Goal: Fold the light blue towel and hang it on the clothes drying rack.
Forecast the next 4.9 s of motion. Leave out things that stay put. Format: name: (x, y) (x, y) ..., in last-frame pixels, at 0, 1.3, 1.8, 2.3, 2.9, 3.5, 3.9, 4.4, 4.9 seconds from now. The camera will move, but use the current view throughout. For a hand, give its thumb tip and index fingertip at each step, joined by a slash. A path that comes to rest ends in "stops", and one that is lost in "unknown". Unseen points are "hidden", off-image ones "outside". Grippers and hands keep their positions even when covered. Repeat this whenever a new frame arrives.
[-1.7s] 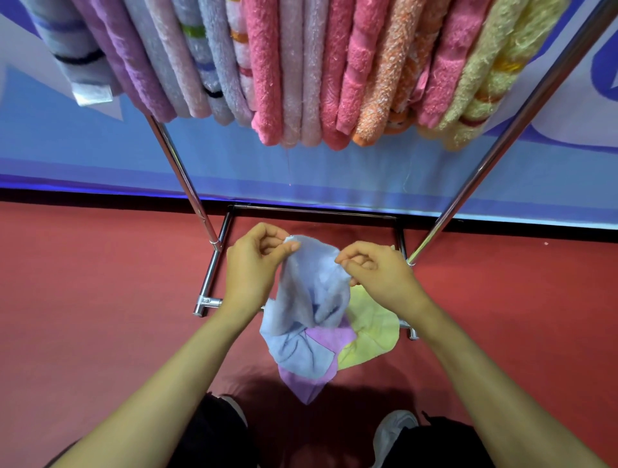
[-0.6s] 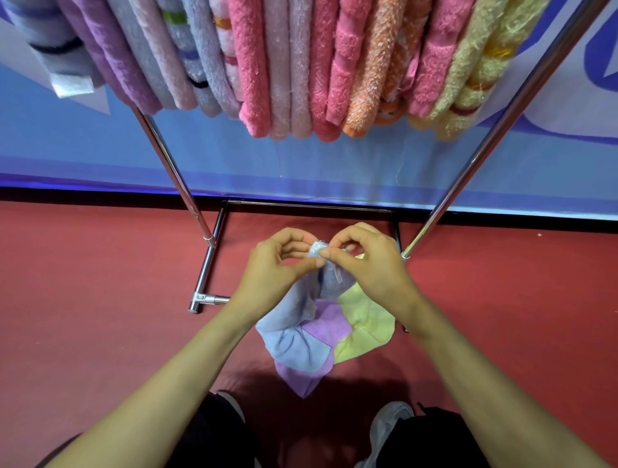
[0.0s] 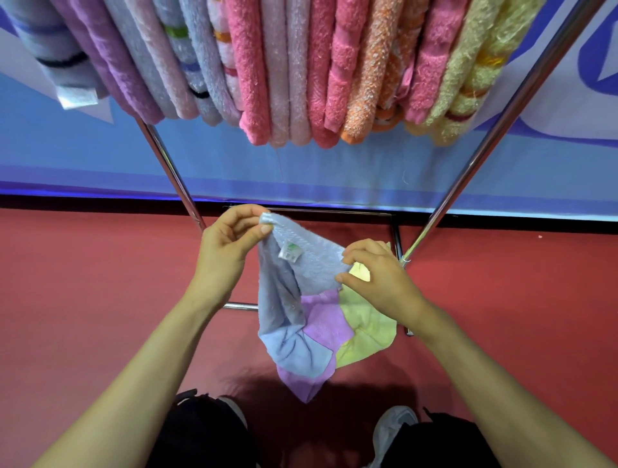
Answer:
light blue towel: (288, 294) (323, 303) (383, 355) (458, 445) (318, 336) (311, 319) (315, 316) (321, 321) (323, 319)
left hand: (269, 228)/(267, 214) (282, 237)/(283, 231) (255, 106)/(286, 72) unknown
right hand: (338, 277)/(342, 268) (392, 242)/(396, 242) (595, 68)/outside unknown

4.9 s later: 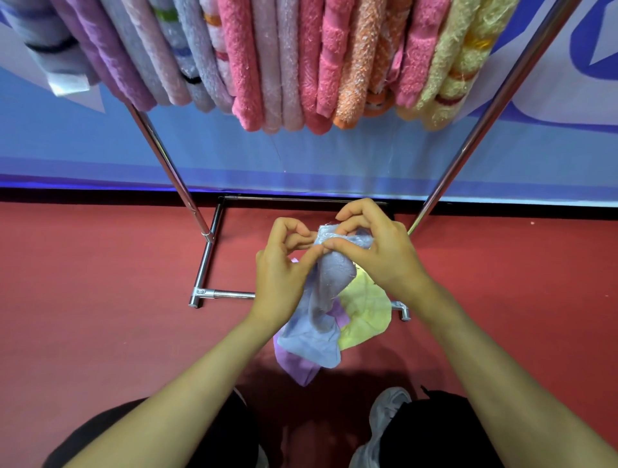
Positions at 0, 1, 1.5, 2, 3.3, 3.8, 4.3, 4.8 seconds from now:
light blue towel: (318, 301) (326, 306) (405, 387) outside (445, 390) (452, 369) (474, 345) (483, 271)
left hand: (325, 245)/(306, 237) (319, 248)/(318, 226) (370, 77)/outside unknown
right hand: (326, 242)/(339, 222) (361, 247)/(374, 238) unknown

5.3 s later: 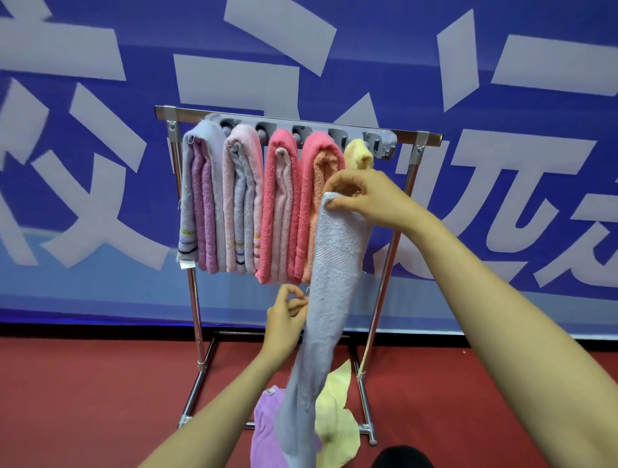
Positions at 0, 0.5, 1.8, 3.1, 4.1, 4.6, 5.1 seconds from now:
light blue towel: (322, 323) (329, 327) (305, 360) (315, 363) (325, 339) (335, 329) (326, 339)
left hand: (311, 306)/(301, 300) (317, 311)/(312, 297) (325, 263)/(319, 258) (308, 276)/(294, 277) (317, 264)/(309, 252) (314, 259)/(307, 246) (313, 273)/(298, 254)
right hand: (326, 204)/(325, 197) (331, 207)/(328, 198) (364, 287)/(374, 291) (339, 288)/(352, 288) (349, 267)/(359, 248) (349, 251)/(365, 247) (344, 261)/(351, 249)

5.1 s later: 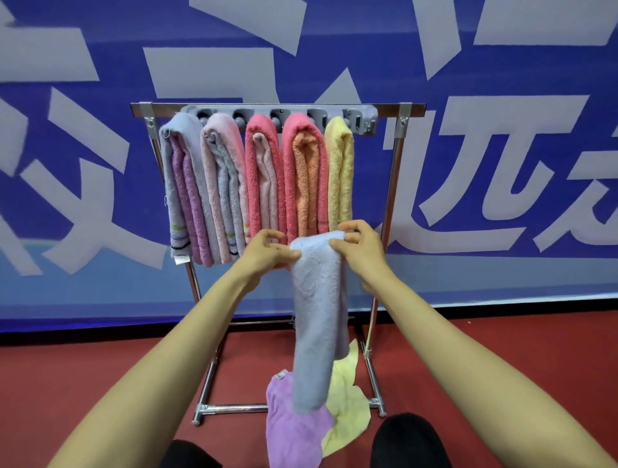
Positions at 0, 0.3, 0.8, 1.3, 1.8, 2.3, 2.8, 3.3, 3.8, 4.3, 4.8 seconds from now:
light blue towel: (319, 318) (321, 311) (304, 305) (307, 316) (305, 327) (308, 316) (343, 301) (354, 260) (351, 194) (332, 191) (330, 196)
left hand: (301, 256)/(285, 238) (304, 245)/(297, 234) (301, 236)/(289, 223) (294, 247)/(293, 223) (300, 247)/(306, 220) (326, 248)/(324, 234) (346, 228)/(337, 207) (356, 200)/(355, 188) (352, 129)/(354, 117) (333, 110)/(330, 110) (319, 119)/(322, 124)
right hand: (331, 241)/(337, 228) (335, 243)/(342, 228) (326, 240)/(335, 225) (320, 255)/(324, 253) (307, 257)/(324, 263) (330, 256)/(339, 265) (347, 224)/(346, 230) (375, 185)/(367, 195) (366, 118)/(361, 119) (346, 113)/(350, 114) (339, 120)/(345, 116)

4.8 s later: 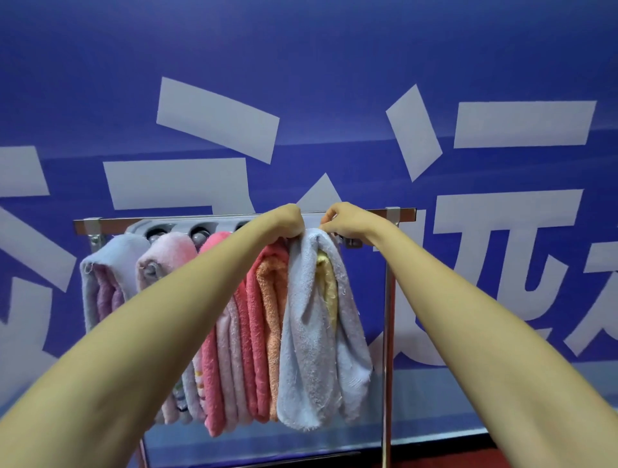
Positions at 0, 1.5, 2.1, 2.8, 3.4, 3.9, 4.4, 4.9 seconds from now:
light blue towel: (311, 328) (322, 330) (289, 307) (314, 303) (316, 291) (324, 299) (320, 316) (334, 302)
left hand: (293, 234)/(298, 237) (308, 336)/(295, 334) (275, 332)/(269, 321) (325, 336)/(313, 335) (344, 327)/(309, 291) (376, 310)/(327, 292) (359, 351)/(337, 337) (358, 329)/(342, 321)
right hand: (317, 234)/(324, 229) (341, 296)/(351, 273) (310, 315)/(353, 281) (369, 299)/(386, 269) (362, 303)/(378, 273) (372, 295)/(385, 266) (370, 296)/(384, 266) (380, 289)/(391, 261)

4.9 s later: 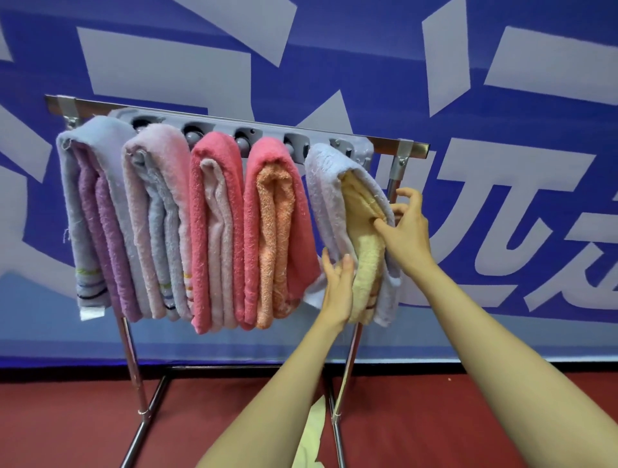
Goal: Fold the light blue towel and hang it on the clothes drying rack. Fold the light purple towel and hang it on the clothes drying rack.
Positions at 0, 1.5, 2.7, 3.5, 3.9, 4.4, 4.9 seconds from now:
light blue towel: (330, 227) (310, 223) (299, 227) (336, 208) (328, 237) (306, 232) (306, 232)
left hand: (350, 254)/(334, 247) (311, 257)/(298, 240) (303, 258)/(290, 234) (309, 300)/(303, 288) (297, 315)/(300, 298) (260, 407)/(273, 384) outside/(219, 465)
right hand: (378, 219)/(396, 192) (335, 247)/(354, 221) (312, 288)/(325, 263) (373, 278)/(379, 270) (321, 312)/(318, 293) (320, 361)/(325, 332) outside/(283, 452)

